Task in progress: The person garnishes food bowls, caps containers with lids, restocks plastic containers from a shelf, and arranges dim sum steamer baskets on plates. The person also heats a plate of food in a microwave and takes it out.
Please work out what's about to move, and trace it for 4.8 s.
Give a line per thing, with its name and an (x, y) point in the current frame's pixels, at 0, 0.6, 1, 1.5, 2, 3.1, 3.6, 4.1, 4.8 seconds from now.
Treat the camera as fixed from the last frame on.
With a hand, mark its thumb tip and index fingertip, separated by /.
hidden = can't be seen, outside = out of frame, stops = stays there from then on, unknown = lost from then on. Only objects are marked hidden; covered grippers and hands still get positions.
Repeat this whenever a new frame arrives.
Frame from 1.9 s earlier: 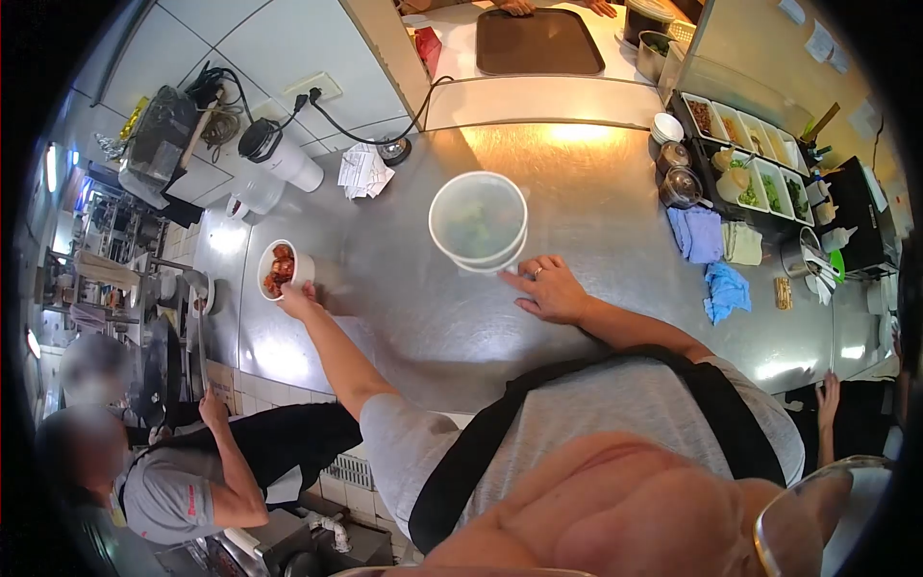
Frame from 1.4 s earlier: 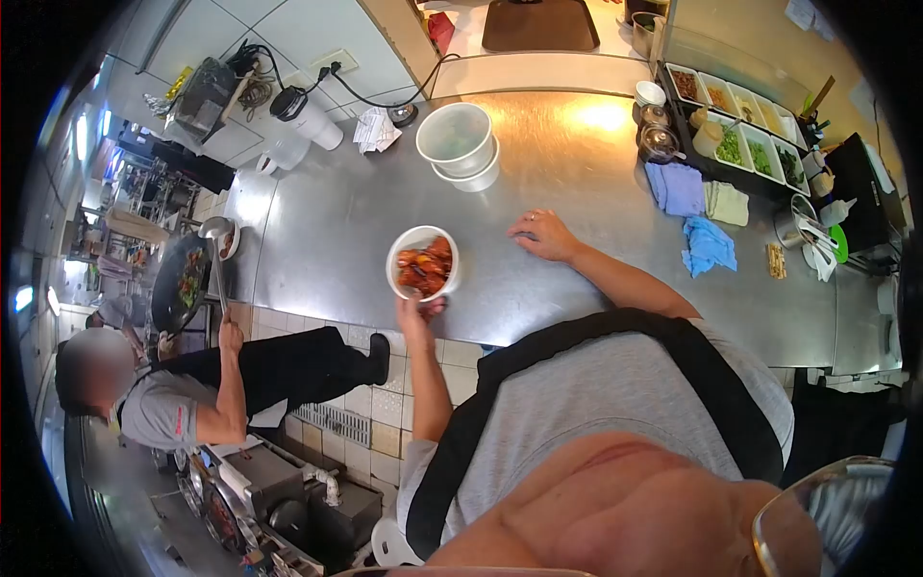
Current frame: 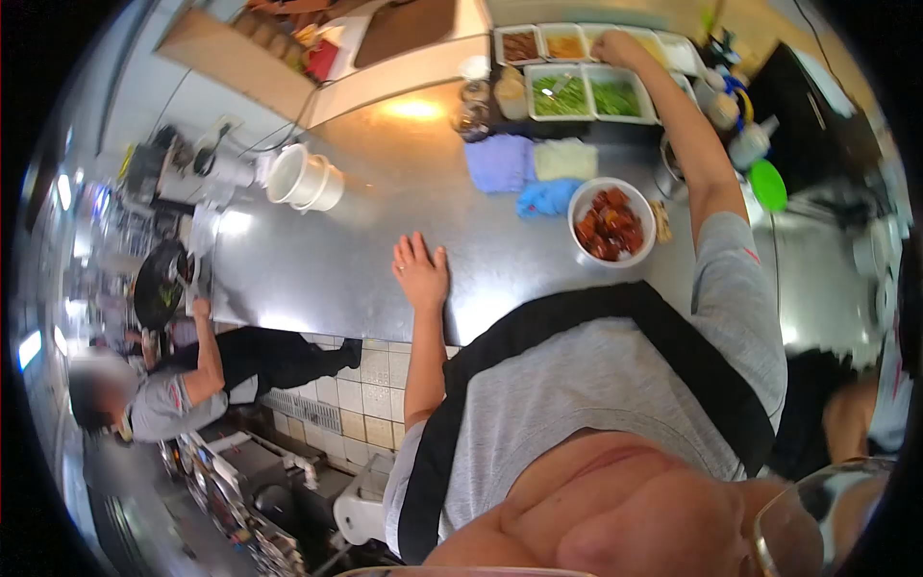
small metal garnish spoon: hidden hidden hidden hidden (673, 200) hidden (566, 47) (677, 193) (578, 46)
left hand: (440, 250)/(415, 235) (440, 248)/(414, 233) (440, 247)/(416, 233) (440, 248)/(415, 234) (441, 253)/(415, 237) (458, 250)/(436, 236) stops
right hand: (590, 49)/(598, 52) (571, 57)/(576, 53) (562, 54)/(569, 51) (583, 44)/(591, 50) (664, 144)/(665, 142) (565, 48)/(573, 49) (565, 45)/(576, 45) (642, 135)/(639, 128) (628, 110)/(629, 92)

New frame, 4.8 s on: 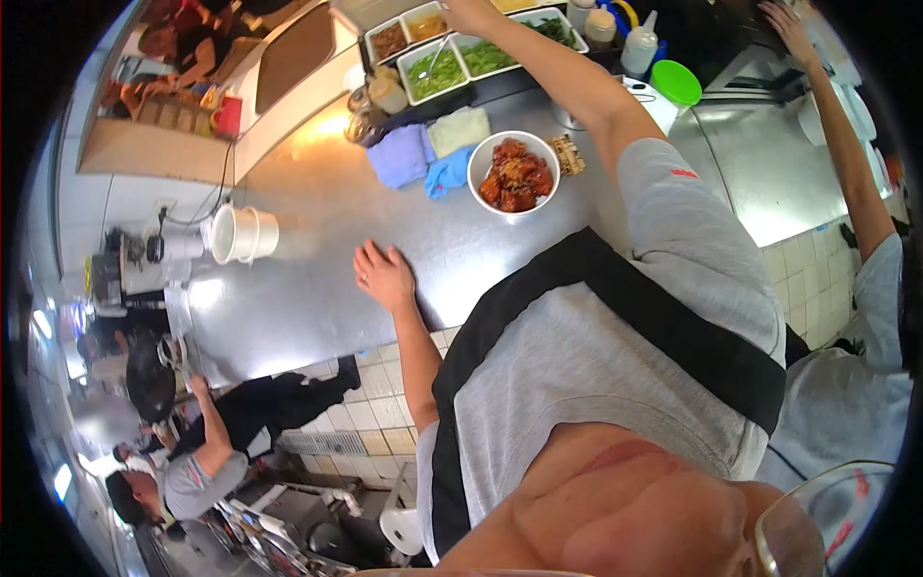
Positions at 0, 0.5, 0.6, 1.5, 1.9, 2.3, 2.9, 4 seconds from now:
white paper bowl of glazed meat: (513, 175) (513, 175) (513, 175) (513, 175) (513, 175) (516, 178) (453, 260) (458, 250)
sauce squeeze bottle: (600, 27) (600, 27) (599, 32) (578, 124) (570, 160) (624, 69) hidden (582, 59)
bright blue cloth: (448, 173) (448, 173) (448, 173) (448, 173) (448, 173) (448, 173) (448, 173) (429, 198)
left hand: (391, 249)/(368, 243) (392, 248)/(368, 241) (392, 248)/(369, 241) (393, 251)/(371, 246) (397, 239)/(381, 233) (474, 180)/(466, 167) (423, 283)/(413, 272) (408, 255)/(410, 243)
right hand: (506, 60)/(502, 42) outside outside (592, 150)/(588, 120) (583, 189)/(571, 150) (599, 27)/outside (549, 52)/(549, 35) (426, 218)/(421, 212)

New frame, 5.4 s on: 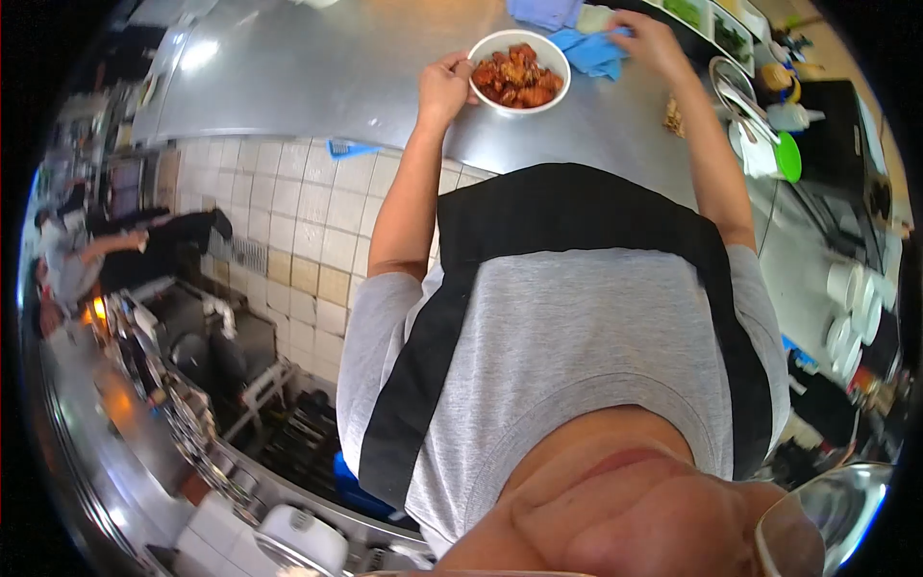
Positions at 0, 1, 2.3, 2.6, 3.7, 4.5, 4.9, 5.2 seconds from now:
white paper bowl of glazed meat: (518, 74) (459, 40) (459, 40) (459, 40) hidden hidden hidden hidden
long plastic-wrapped stack of paper bowls: hidden hidden hidden hidden (287, 132) (275, 158) stops
short stack of paper bowls: hidden hidden (312, 101) (305, 104) (337, 70) stops
left hand: (472, 64)/(473, 57) (384, 167)/(380, 166) (330, 108)/(328, 102) (316, 112)/(310, 109) (291, 130)/(281, 124) (261, 194)/(260, 189) stops
right hand: (613, 37)/(611, 27) (455, 192)/(450, 189) (292, 140)/(269, 137) (293, 138)/(271, 134) (298, 120)/(294, 116) (253, 119)/(253, 110) (260, 110)/(261, 101) (259, 114)/(260, 105)

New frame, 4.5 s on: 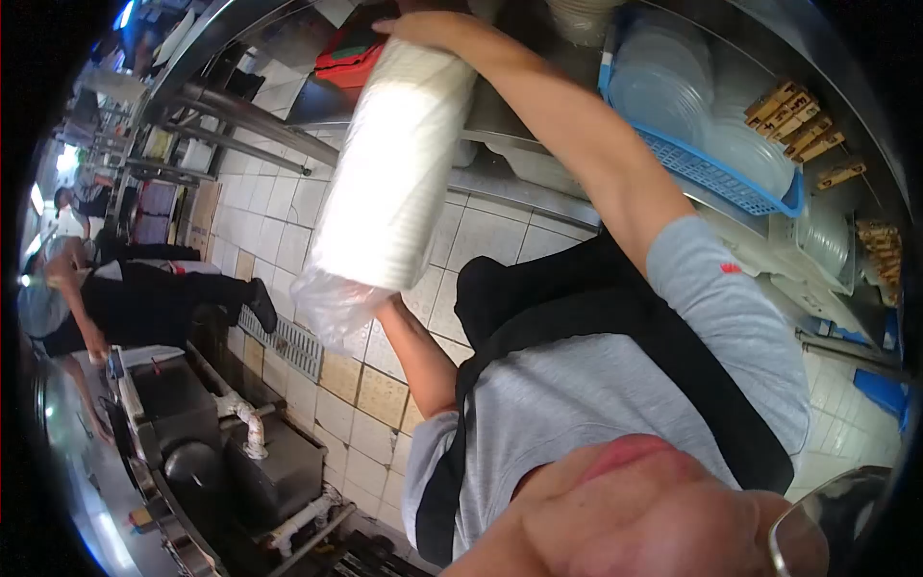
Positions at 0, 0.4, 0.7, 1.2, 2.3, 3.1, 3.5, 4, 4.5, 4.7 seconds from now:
long plastic-wrapped stack of paper bowls: (392, 166) (380, 163) (373, 161) (406, 165) (403, 110) (424, 70) (416, 74) (429, 52) (443, 44) (443, 44)
short stack of paper bowls: (584, 17) (584, 17) (584, 17) (584, 17) (584, 17) (511, 53) (539, 49) stops
empty white paper bowl: hidden hidden hidden hidden hidden hidden hidden (409, 74) (423, 237) (426, 259)
left hand: (336, 254)/(332, 244) (339, 255)/(342, 241) (338, 259)/(342, 243) (369, 288)/(374, 270) (349, 186)/(349, 173) (501, 116)/(490, 95) (452, 89)/(442, 79) (454, 87)/(449, 92) (412, 264)/(415, 261) (432, 282)/(431, 280)
right hand: (370, 31)/(372, 17) (388, 26)/(392, 14) (385, 32)/(387, 20) (377, 55)/(377, 43) outside (546, 97)/(547, 85) (618, 147)/(591, 131) (485, 99)/(447, 85) (633, 86)/(619, 72) (755, 110)/(764, 101)

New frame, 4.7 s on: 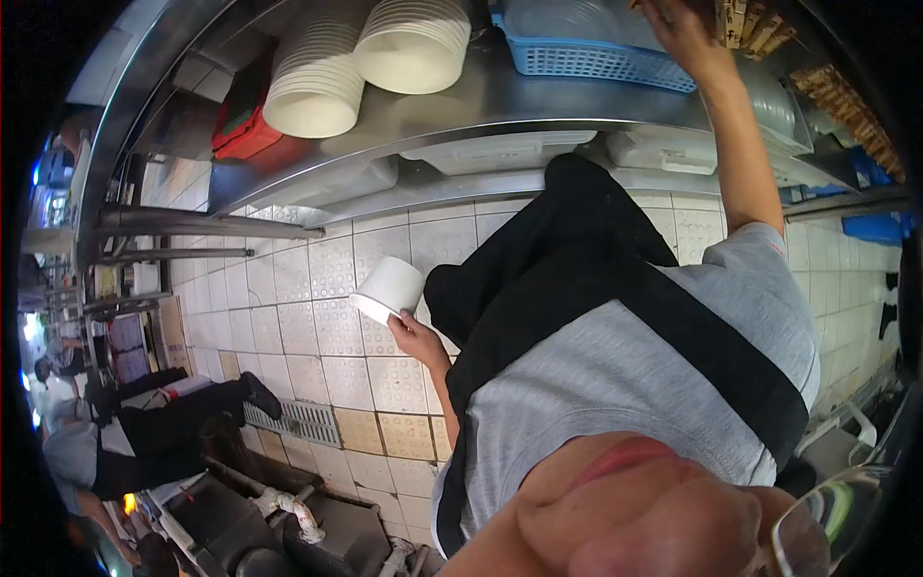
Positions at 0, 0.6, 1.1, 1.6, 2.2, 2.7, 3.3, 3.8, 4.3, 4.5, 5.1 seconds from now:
empty white paper bowl: (388, 290) (458, 238) (460, 238) (457, 237) (58, 266) hidden hidden hidden hidden hidden hidden
left hand: (402, 310)/(401, 308) (456, 254)/(451, 249) (455, 255)/(451, 251) (453, 254)/(448, 249) (93, 330)/(91, 317) unknown
right hand: (644, 9)/outside (741, 35)/(743, 25) (688, 36)/(693, 21) outside (564, 72)/(546, 80) unknown

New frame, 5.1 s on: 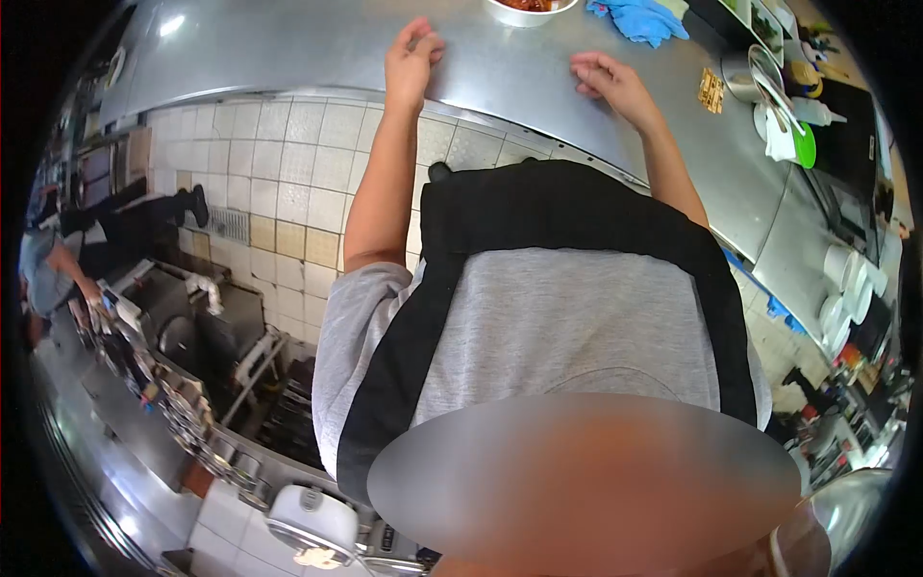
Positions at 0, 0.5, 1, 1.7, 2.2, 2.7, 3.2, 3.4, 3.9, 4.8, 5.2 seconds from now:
white paper bowl of glazed meat: (529, 7) (499, 18) (404, 2) stops
clear round plastic lid: hidden hidden hidden hidden hidden hidden hidden hidden (404, 117) (362, 130) (382, 133)
left hand: (430, 37)/(427, 25) (407, 121)/(418, 109) (413, 140)/(417, 136) (396, 67)/(397, 59) (393, 77)/(395, 73) (384, 80)/(379, 73) (415, 83)/(409, 78) (411, 85)/(405, 80) (379, 126)/(383, 119) (357, 144)/(361, 134) (386, 161)/(383, 158)
right hand: (582, 71)/(573, 63) (484, 43)/(491, 40) (416, 106)/(411, 72) (445, 109)/(418, 82) (409, 126)/(379, 110) (408, 83)/(421, 72) (411, 73)/(420, 60) (417, 81)/(424, 69) (418, 101)/(428, 88) (376, 142)/(382, 134) (386, 116)/(391, 118)

